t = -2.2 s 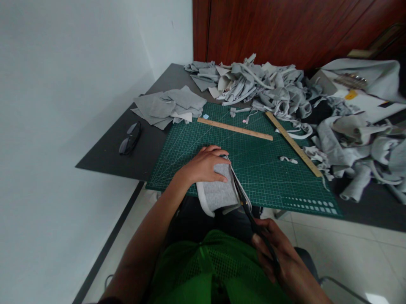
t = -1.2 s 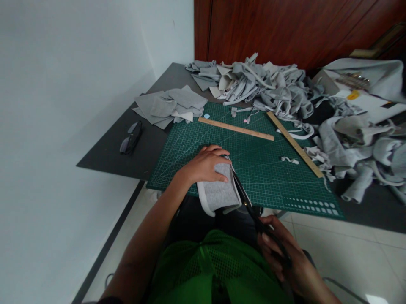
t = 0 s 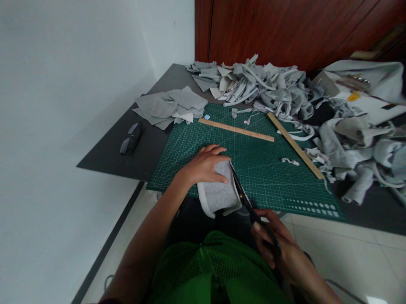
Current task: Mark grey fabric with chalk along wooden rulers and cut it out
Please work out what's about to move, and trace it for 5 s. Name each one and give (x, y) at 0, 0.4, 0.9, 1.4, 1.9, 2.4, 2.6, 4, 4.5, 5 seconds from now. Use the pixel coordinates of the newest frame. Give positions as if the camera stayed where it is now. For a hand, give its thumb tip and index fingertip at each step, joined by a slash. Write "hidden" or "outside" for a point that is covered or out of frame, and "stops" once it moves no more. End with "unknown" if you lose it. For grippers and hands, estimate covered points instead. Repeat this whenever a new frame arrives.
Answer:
black tailor's scissors: (252, 214) (252, 214) (251, 210) (250, 205) (249, 205) (248, 205) (248, 205) (247, 203) stops
right hand: (255, 221)/(250, 217) (253, 222)/(250, 217) (256, 217)/(254, 215) (253, 211)/(252, 209) (252, 212)/(250, 210) (252, 212)/(250, 210) (251, 213)/(250, 210) (251, 209)/(251, 207) stops

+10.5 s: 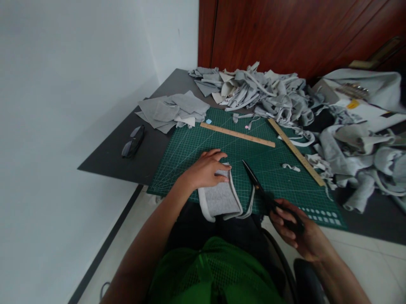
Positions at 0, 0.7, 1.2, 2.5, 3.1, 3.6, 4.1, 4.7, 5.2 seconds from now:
black tailor's scissors: (268, 200) (291, 226) (268, 214) (270, 183) (267, 174) (250, 201) (254, 190) (254, 213) (250, 242)
grey fabric piece: (219, 194) (226, 191) (224, 183) (240, 172) (237, 167) (240, 164) (243, 166) (244, 168) (244, 170)
left hand: (225, 181)/(230, 171) (214, 155)/(212, 148) (209, 151)/(206, 143) (238, 198)/(230, 193) (234, 197)/(233, 191) (227, 200)/(230, 185) (228, 214)/(232, 192) (221, 223)/(226, 202) (224, 226)/(231, 198)
right hand: (277, 207)/(275, 206) (308, 238)/(301, 233) (283, 229)/(277, 222) (275, 190)/(273, 189) (266, 176)/(267, 177) (258, 208)/(254, 206) (263, 197)/(260, 197) (261, 226)/(260, 220) (261, 258)/(254, 251)

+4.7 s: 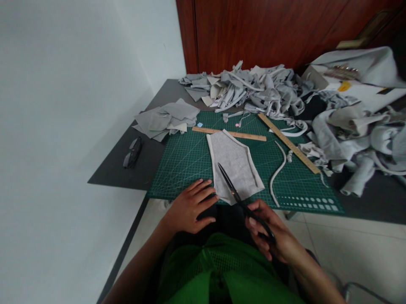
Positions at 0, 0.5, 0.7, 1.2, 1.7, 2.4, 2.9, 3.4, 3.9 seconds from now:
black tailor's scissors: (244, 207) (243, 235) (245, 233) (250, 235) (247, 251) (250, 254) (238, 227) (238, 228) (240, 233)
left hand: (215, 220)/(219, 199) (219, 222)/(223, 195) (218, 222)/(222, 199) (218, 224)/(224, 203) (218, 222)/(224, 200) (216, 229)/(221, 207) (216, 224)/(221, 206) (227, 217)/(225, 184) (207, 208)/(211, 189)
right hand: (247, 218)/(251, 213) (252, 248)/(249, 243) (261, 247)/(252, 239) (260, 255)/(258, 250) (258, 276)/(256, 272) (270, 284)/(262, 275) (245, 236)/(244, 234) (242, 236)/(241, 234) (248, 247)/(247, 245)

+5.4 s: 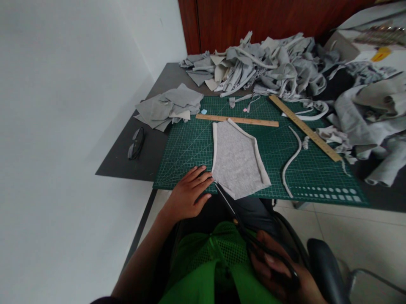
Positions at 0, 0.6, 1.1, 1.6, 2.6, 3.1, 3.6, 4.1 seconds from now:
black tailor's scissors: (246, 235) (246, 229) (245, 226) (263, 227) (267, 222) (269, 220) (260, 193) (262, 180)
grey fabric piece: (239, 159) (239, 159) (239, 159) (238, 159) (240, 161) (239, 160) (220, 154) (222, 157)
left hand: (209, 195)/(216, 182) (210, 195)/(216, 183) (214, 197)/(215, 174) (215, 204)/(218, 185) (213, 199)/(220, 179) (228, 201)/(220, 188) (251, 201)/(242, 196) (219, 166)/(212, 166)
right hand: (267, 253)/(256, 248) (263, 243)/(254, 240) (259, 240)/(253, 238) (290, 255)/(270, 236) unknown

